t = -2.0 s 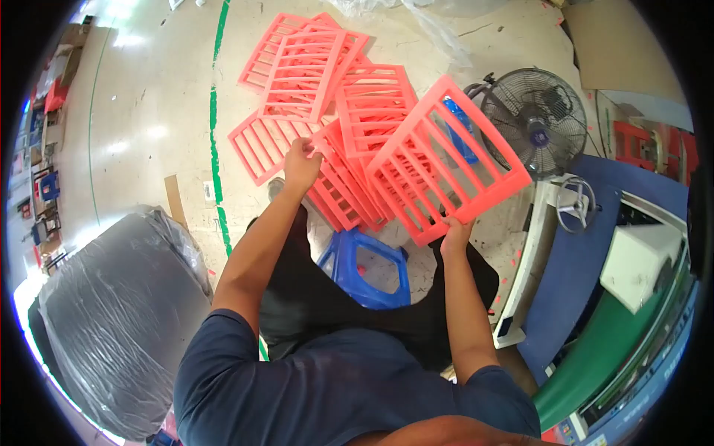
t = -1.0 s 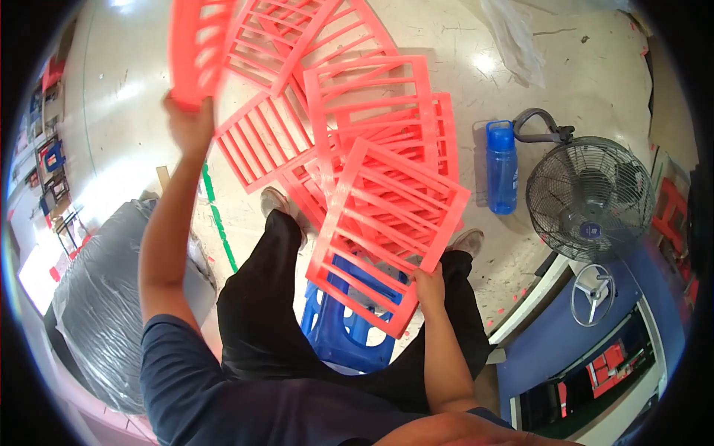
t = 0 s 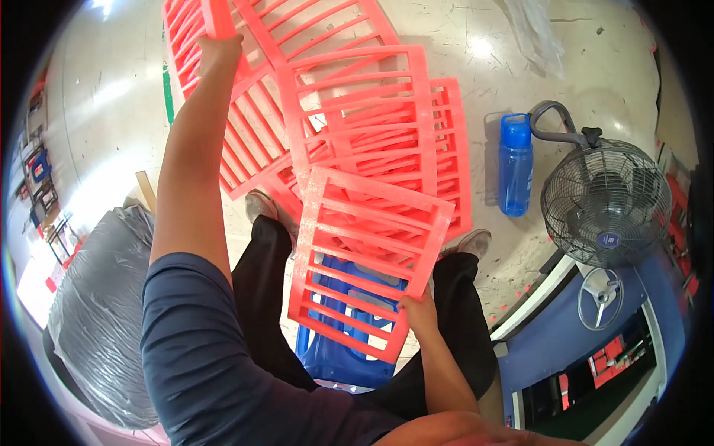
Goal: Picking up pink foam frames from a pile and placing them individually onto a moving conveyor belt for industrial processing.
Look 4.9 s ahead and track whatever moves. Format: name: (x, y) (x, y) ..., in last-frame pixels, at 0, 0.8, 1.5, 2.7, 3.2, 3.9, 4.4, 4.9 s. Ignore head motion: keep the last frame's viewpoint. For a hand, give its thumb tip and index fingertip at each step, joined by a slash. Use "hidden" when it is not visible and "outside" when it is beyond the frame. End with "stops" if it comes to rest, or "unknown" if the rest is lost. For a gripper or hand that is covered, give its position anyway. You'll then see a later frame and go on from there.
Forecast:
pink slotted foam frame: (368, 260) (378, 252) (372, 247) (264, 252) (263, 243) (291, 302) (445, 326) (489, 415)
stack of pink foam frames: (212, 28) (208, 40) (222, 61) (172, 192) (171, 198) (155, 232) (110, 327) (400, 390)
left hand: (243, 36)/(206, 40) (223, 68)/(202, 59) (278, 59)/(239, 58) (209, 197)/(187, 192) (212, 192)/(175, 194) (159, 240)/(135, 225) (97, 348)/(91, 303) (295, 377)/(286, 320)
right hand: (402, 299)/(409, 285) (402, 301)/(410, 282) (402, 301)/(411, 284) (412, 288)/(428, 263) (409, 289)/(422, 266) (414, 303)/(424, 275) (460, 393)/(487, 381) (444, 438)/(465, 445)

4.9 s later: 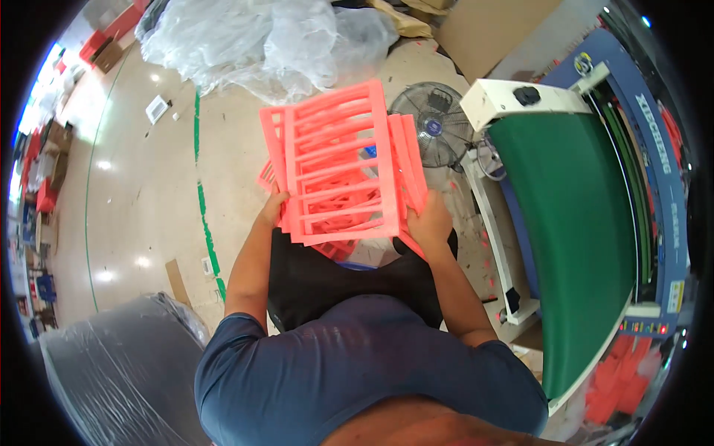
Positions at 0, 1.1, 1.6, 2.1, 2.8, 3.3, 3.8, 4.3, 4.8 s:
pink slotted foam frame: (411, 173) (599, 265) (599, 279) (637, 231) stops
stack of pink foam frames: (332, 165) (324, 175) (340, 182) (342, 189) (342, 187) (340, 187) (336, 188) (330, 186) (320, 179)
pink slotted foam frame: hidden (611, 245) (608, 280) (609, 308) (559, 339) (588, 291) (603, 257) (594, 311) (615, 350)
left hand: (292, 193)/(285, 171) (291, 204)/(301, 201) (308, 204)/(316, 201) (305, 208)/(310, 204) (306, 204)/(313, 203) (305, 207)/(311, 204) (301, 210)/(307, 205) (296, 208)/(307, 207) (289, 202)/(304, 200)
right hand: (415, 209)/(428, 194) (612, 299)/(616, 287) (613, 313)/(609, 324) (607, 343)/(602, 340) (563, 378)/(566, 376) (591, 336)/(590, 339) (614, 292)/(612, 302) (602, 344)/(601, 353) (595, 374)/(592, 368)

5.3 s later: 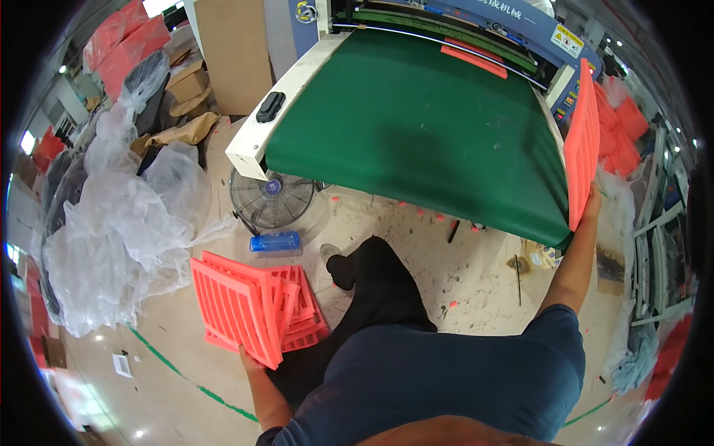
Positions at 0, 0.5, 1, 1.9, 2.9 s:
pink slotted foam frame: (581, 145) (579, 142) (576, 143) (577, 142) (513, 131)
right hand: (593, 180)/(584, 176) (590, 178)/(585, 174) (588, 177)/(582, 175) (587, 177)/(581, 172) (546, 148)/(549, 155)

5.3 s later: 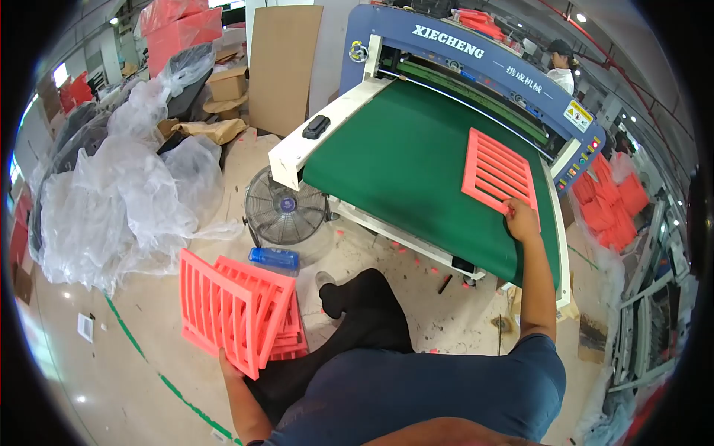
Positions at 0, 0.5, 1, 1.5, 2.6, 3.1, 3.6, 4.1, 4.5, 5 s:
stack of pink foam frames: (229, 310) (237, 309) (260, 311) (268, 301) (304, 281) (387, 239) (378, 257) (443, 288) (462, 294) (437, 287)
pink slotted foam frame: (501, 175) (506, 157) stops
left hand: (220, 346)/(231, 335) (227, 348)/(230, 338) (257, 357)/(240, 341) (230, 354)/(243, 337) (250, 398)/(246, 352) (284, 306)/(291, 275) (290, 309)/(306, 284) (362, 279)/(374, 271) (396, 285)/(401, 278) (368, 292)/(375, 280)
right hand: (508, 214)/(507, 204) (429, 251)/(427, 243) (318, 270)/(308, 264) (336, 286)/(327, 278) (416, 292)/(376, 281) (468, 296)/(441, 289) (435, 306)/(418, 299) (482, 344)/(470, 328) (507, 361)/(494, 336) (467, 348)/(475, 334)

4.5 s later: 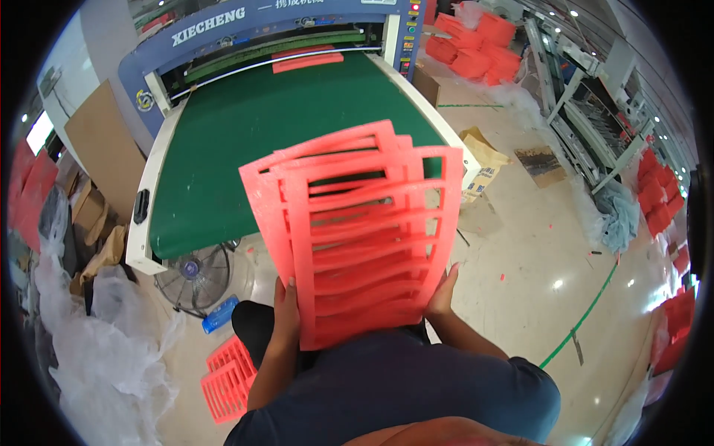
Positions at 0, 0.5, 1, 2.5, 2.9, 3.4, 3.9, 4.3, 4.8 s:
stack of pink foam frames: (359, 240) (333, 251) (318, 258) (332, 268) (334, 255) (347, 271) (346, 276) stops
pink slotted foam frame: hidden hidden hidden (410, 140) (437, 100) (410, 112) (413, 103) stops
left hand: (291, 280)/(295, 268) (278, 302)/(280, 285) (264, 305)/(270, 289) (304, 302)/(297, 286) (297, 294)/(277, 277) (314, 293)/(308, 270) (318, 302)/(310, 276) stops
right hand: (457, 264)/(426, 250) (405, 282)/(405, 262) (383, 283)/(382, 260) (467, 185)/(463, 173) (472, 121)/(462, 123) (452, 125)/(449, 127) (453, 120)/(454, 119) stops

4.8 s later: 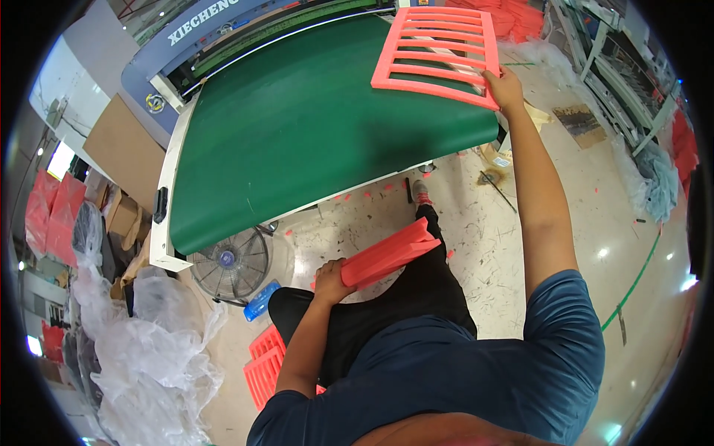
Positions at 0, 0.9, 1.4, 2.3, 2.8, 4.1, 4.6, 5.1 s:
stack of pink foam frames: (386, 254) hidden hidden (388, 256) (380, 255) (382, 259) (368, 268) (373, 264)
pink slotted foam frame: (438, 55) (440, 56) (440, 57) (428, 66) (403, 75) (288, 138) stops
pink slotted foam frame: hidden hidden hidden hidden hidden hidden (368, 241) (397, 236)
right hand: (482, 70)/(488, 68) (483, 70)/(488, 69) (485, 71)/(491, 67) (484, 69)/(477, 70) (471, 69)/(469, 72) (436, 241)/(438, 208) (422, 269)/(421, 245) (439, 244)/(433, 232)

